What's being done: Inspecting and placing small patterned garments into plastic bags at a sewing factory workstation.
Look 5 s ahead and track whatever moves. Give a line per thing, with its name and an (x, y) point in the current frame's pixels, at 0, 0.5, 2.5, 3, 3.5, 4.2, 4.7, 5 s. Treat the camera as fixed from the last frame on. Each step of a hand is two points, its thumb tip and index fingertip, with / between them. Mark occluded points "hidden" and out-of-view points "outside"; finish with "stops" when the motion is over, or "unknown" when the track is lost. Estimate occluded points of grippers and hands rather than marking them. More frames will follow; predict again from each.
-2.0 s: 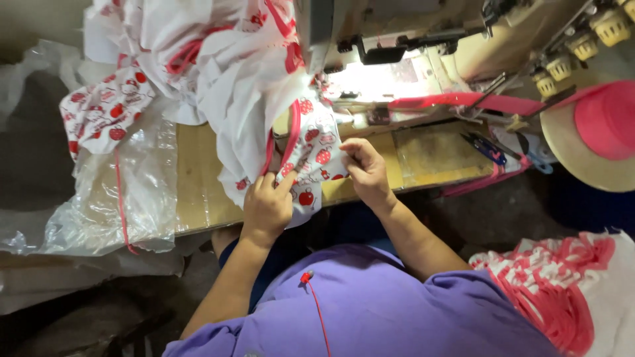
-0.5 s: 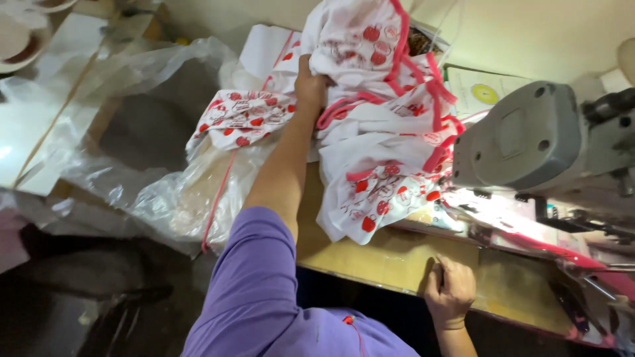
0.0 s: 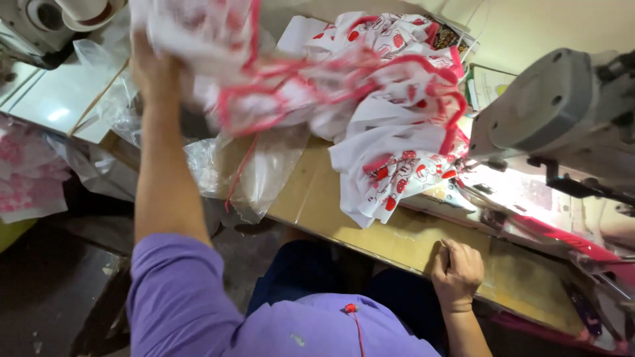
bunch of pink-trimmed printed garments: (223, 60) (318, 71) hidden hidden hidden (303, 58) stops
stack of white pink-trimmed garments: outside outside outside outside outside outside (418, 263) (266, 144)
left hand: (178, 44)/(148, 16) (377, 70)/(367, 45) (472, 138)/(474, 131) unknown
right hand: (448, 246)/(443, 242) (446, 245)/(443, 240) (461, 310)/(461, 304) outside outside outside (432, 290)/(426, 273) (358, 180)/(366, 185)

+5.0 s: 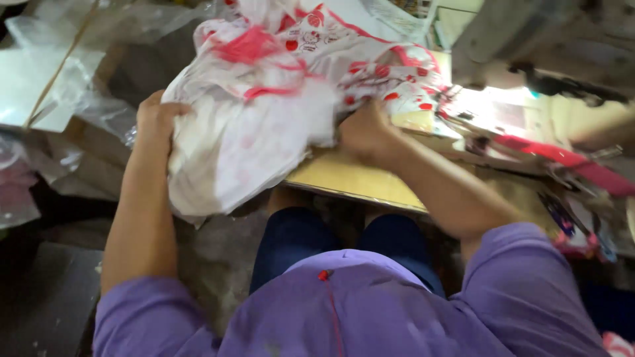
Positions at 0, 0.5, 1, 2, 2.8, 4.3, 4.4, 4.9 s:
stack of white pink-trimmed garments: (248, 119) (223, 126) (237, 117) stops
white strawberry-print garment with pink trim: hidden hidden (259, 130) (397, 166) (388, 137) (396, 84) stops
left hand: (189, 111)/(181, 97) (279, 169)/(277, 154) (248, 164)/(247, 167) (435, 134)/(437, 112) (396, 68)/(391, 55) (279, 170)/(271, 159) (274, 175)/(275, 160) (271, 168)/(267, 173)
right hand: (347, 139)/(355, 143) (317, 110)/(314, 112) (314, 117)/(306, 100) (443, 176)/(445, 181) (422, 179)/(419, 185) (347, 217)/(328, 203) (337, 215)/(317, 204) (297, 201)/(273, 172)

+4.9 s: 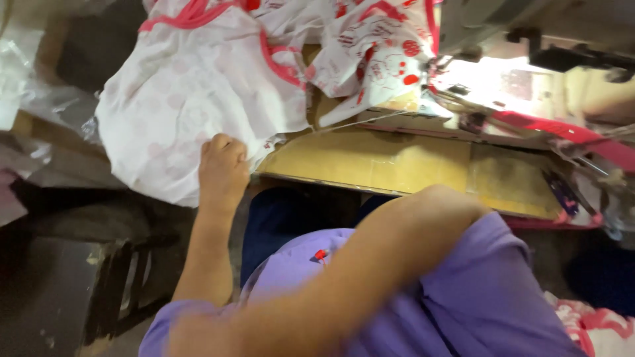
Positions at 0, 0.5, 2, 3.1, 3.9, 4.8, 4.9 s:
white strawberry-print garment with pink trim: (203, 104) (196, 101) (379, 136) (388, 64) (383, 41) stops
white strawberry-print garment with pink trim: hidden hidden hidden hidden (206, 114) (354, 154) (369, 155)
left hand: (243, 158)/(239, 164) (168, 178)/(178, 176) (374, 112)/(368, 79) (361, 85)/(382, 76) (230, 171)/(231, 170) (426, 129)/(433, 101) (434, 117)/(440, 92)
right hand: (262, 203)/(231, 174) (275, 128)/(257, 102) (420, 194)/(420, 196) (434, 123)/(431, 114) (275, 146)/(259, 132) (430, 181)/(428, 184) (438, 173)/(436, 176)

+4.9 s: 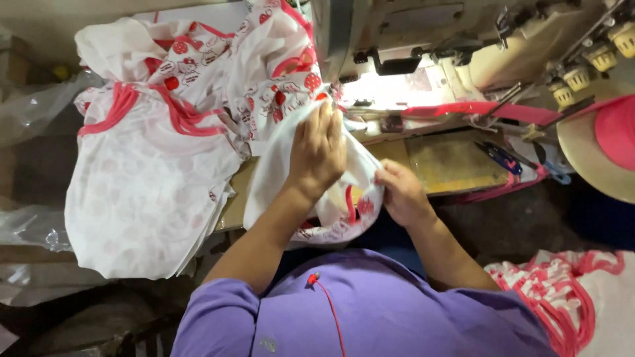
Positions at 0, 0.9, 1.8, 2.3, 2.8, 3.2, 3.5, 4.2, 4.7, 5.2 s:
white strawberry-print garment with pink trim: (308, 178) (305, 139) (297, 126) (274, 97) (271, 88) (271, 88) (271, 88) (271, 88) hidden hidden
white strawberry-print garment with pink trim: hidden hidden hidden hidden (145, 194) (173, 205) (286, 190) (312, 174) (303, 139) (302, 140)
left hand: (340, 131)/(337, 109) (284, 73)/(274, 68) (285, 161)/(309, 148) (266, 141)/(267, 108) (192, 231)/(190, 229) (212, 176)/(205, 174) (322, 154)/(328, 131) (277, 171)/(268, 171) (273, 75)/(262, 76) (295, 198)/(321, 173)
right hand: (377, 174)/(377, 177) (350, 180)/(360, 186) (350, 160)/(350, 142) (342, 150)/(339, 131) (215, 204)/(198, 189) (272, 182)/(266, 170) (358, 185)/(351, 180) (369, 196)/(372, 198) (345, 170)/(348, 175) (348, 174)/(357, 161)

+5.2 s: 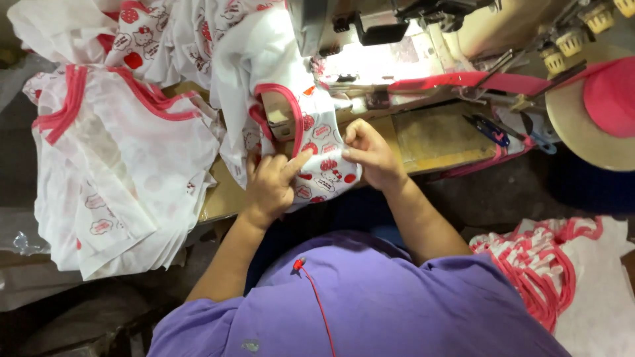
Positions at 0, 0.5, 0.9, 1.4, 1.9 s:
white strawberry-print garment with pink trim: (288, 119) (267, 96) (241, 80) stops
white strawberry-print garment with pink trim: hidden hidden hidden (129, 177) (165, 172)
left hand: (284, 181)/(309, 153) (256, 105)/(267, 109) (196, 117)/(194, 84) (165, 230)/(167, 228) (212, 146)/(211, 132)
right hand: (338, 153)/(347, 139) (331, 114)/(326, 108) (283, 131)/(282, 115) (188, 193)/(172, 181) (280, 159)/(276, 132)

